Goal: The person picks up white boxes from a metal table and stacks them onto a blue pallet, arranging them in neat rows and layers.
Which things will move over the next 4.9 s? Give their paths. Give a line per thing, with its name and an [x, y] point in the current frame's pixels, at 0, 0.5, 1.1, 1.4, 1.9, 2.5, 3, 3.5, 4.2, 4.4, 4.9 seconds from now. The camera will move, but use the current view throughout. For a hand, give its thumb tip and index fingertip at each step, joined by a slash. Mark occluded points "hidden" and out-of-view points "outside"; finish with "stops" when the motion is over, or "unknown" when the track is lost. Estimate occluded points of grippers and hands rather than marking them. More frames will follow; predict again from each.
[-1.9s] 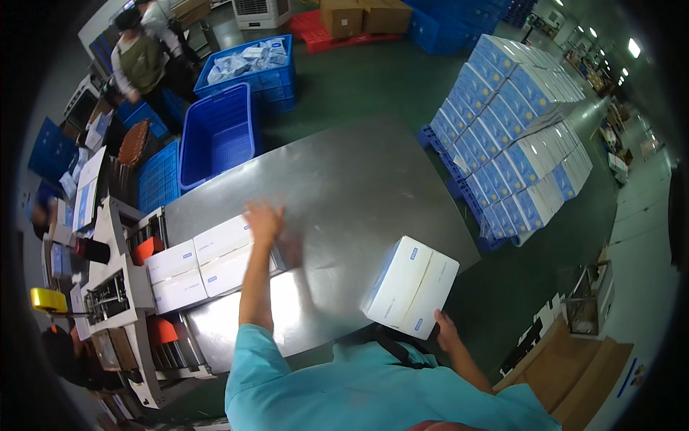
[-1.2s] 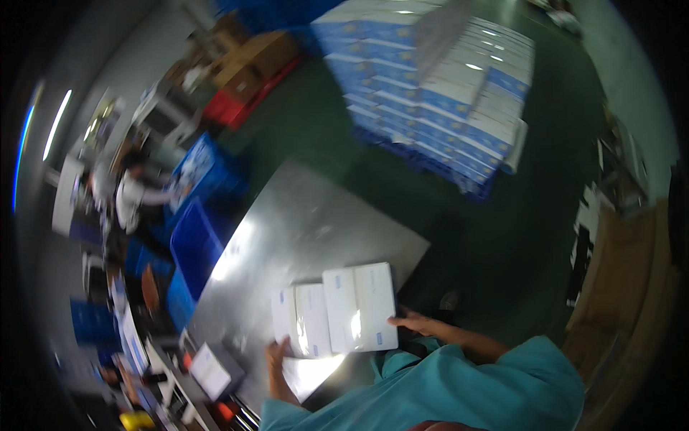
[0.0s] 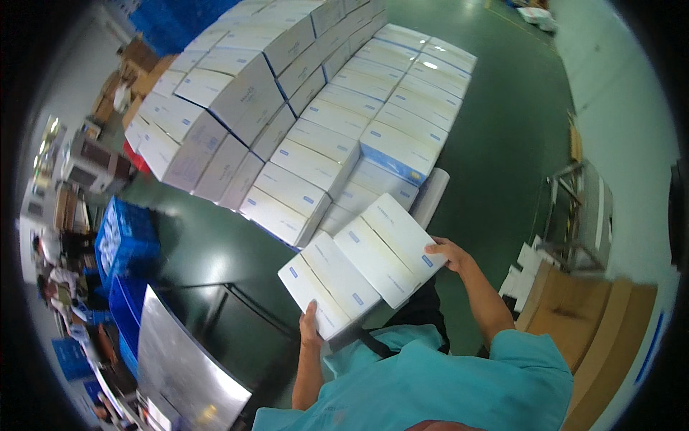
white box with blue labels: [390, 250] [394, 208] [380, 189] stops
white box with blue labels: [328, 286] [352, 250] [344, 240] stops
left hand: [313, 305]/[320, 299] [339, 284]/[343, 282] [339, 267]/[340, 267] [340, 259]/[330, 260] [299, 245]/[295, 251] [351, 267]/[346, 268] [340, 277]/[337, 290] [434, 136]/[421, 132] [468, 81]/[451, 70] [471, 79]/[453, 72] [475, 78]/[458, 75]
right hand: [426, 249]/[420, 241] [434, 212]/[431, 214] [413, 192]/[411, 199] [416, 205]/[407, 219] [415, 214]/[413, 227] [416, 217]/[410, 221] [421, 229]/[422, 232] [534, 168]/[537, 171] [480, 63]/[478, 68] [454, 58]/[454, 67] [425, 54]/[427, 70]

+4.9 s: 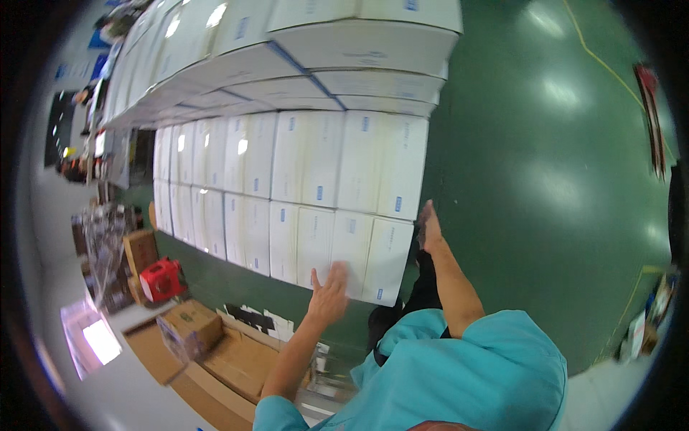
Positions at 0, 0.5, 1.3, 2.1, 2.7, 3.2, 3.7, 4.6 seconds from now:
left hand: [347, 297]/[344, 270] [339, 289]/[320, 272] [263, 313]/[267, 309] [202, 284]/[206, 286] [172, 217]/[179, 208] [172, 217]/[179, 207] [175, 218]/[176, 213] [166, 274]/[170, 277]
right hand: [432, 202]/[420, 208] [427, 231]/[424, 230] [293, 263]/[303, 248] [216, 252]/[222, 251] [186, 239]/[190, 238] [201, 241]/[207, 238] [200, 246]/[203, 244] [164, 229]/[169, 225]

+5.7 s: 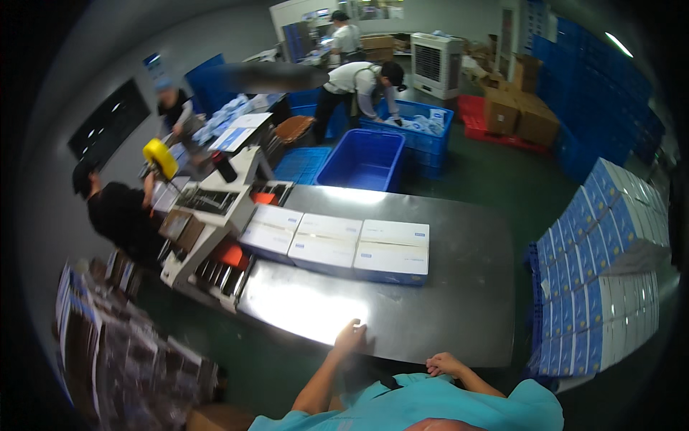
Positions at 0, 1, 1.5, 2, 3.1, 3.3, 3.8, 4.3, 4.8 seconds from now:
white box with blue labels: [392, 250] [404, 253] [416, 302] [438, 312] [455, 312] [467, 312] stops
white box with blue labels: [325, 242] [325, 242] [325, 242] [327, 243] [397, 295] [408, 295] stops
white box with blue labels: [271, 232] [271, 232] [271, 232] [271, 232] [271, 232] [271, 232] [277, 237] [290, 273] [354, 271]
left hand: [365, 327]/[359, 324] [395, 243]/[378, 222] [392, 310]/[379, 299] [356, 271]/[360, 246] [383, 292]/[376, 278] [355, 267]/[350, 246] [312, 269]/[297, 243] [280, 273]/[269, 267] [345, 280]/[336, 254]
right hand: [428, 362]/[428, 367] outside [458, 371]/[455, 375] [463, 385]/[460, 390] [462, 344]/[481, 328] [481, 371]/[497, 365] [423, 404]/[426, 410] [396, 399]/[397, 401] [428, 414]/[430, 415]

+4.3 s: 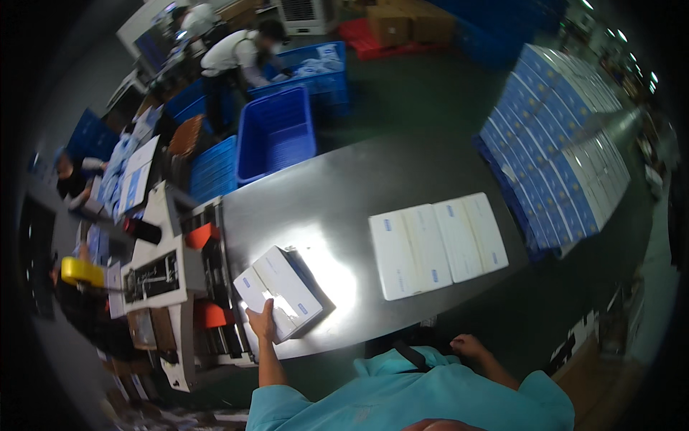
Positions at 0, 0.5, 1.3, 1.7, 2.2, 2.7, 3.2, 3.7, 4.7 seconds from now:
white box with blue labels: [470, 237] [470, 237] [469, 234] [469, 232] [465, 254] [536, 287] [618, 298] [645, 303] [651, 218]
white box with blue labels: [410, 251] [410, 251] [410, 251] [410, 251] [404, 263] [499, 273] [603, 257] [633, 257] [642, 205]
white box with blue labels: [278, 293] [349, 256] [352, 256] [351, 255] [351, 259] [468, 247] [608, 207] [634, 198] [646, 180]
left hand: [270, 302]/[254, 302] [341, 271]/[315, 251] [379, 303]/[366, 268] [385, 302]/[370, 271] unknown
right hand: [451, 344]/[451, 343] [482, 338]/[484, 337] unknown

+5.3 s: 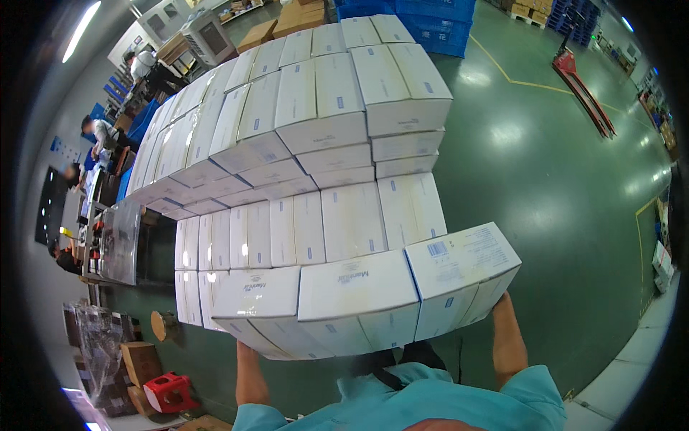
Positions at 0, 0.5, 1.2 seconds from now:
white box with blue labels: [463, 275] [424, 233] [420, 208]
white box with blue labels: [358, 304] [352, 247] [351, 224]
white box with blue labels: [264, 311] [283, 254] [284, 235]
right hand: [480, 254]/[469, 255] [460, 232]/[450, 235] [459, 210]/[446, 210]

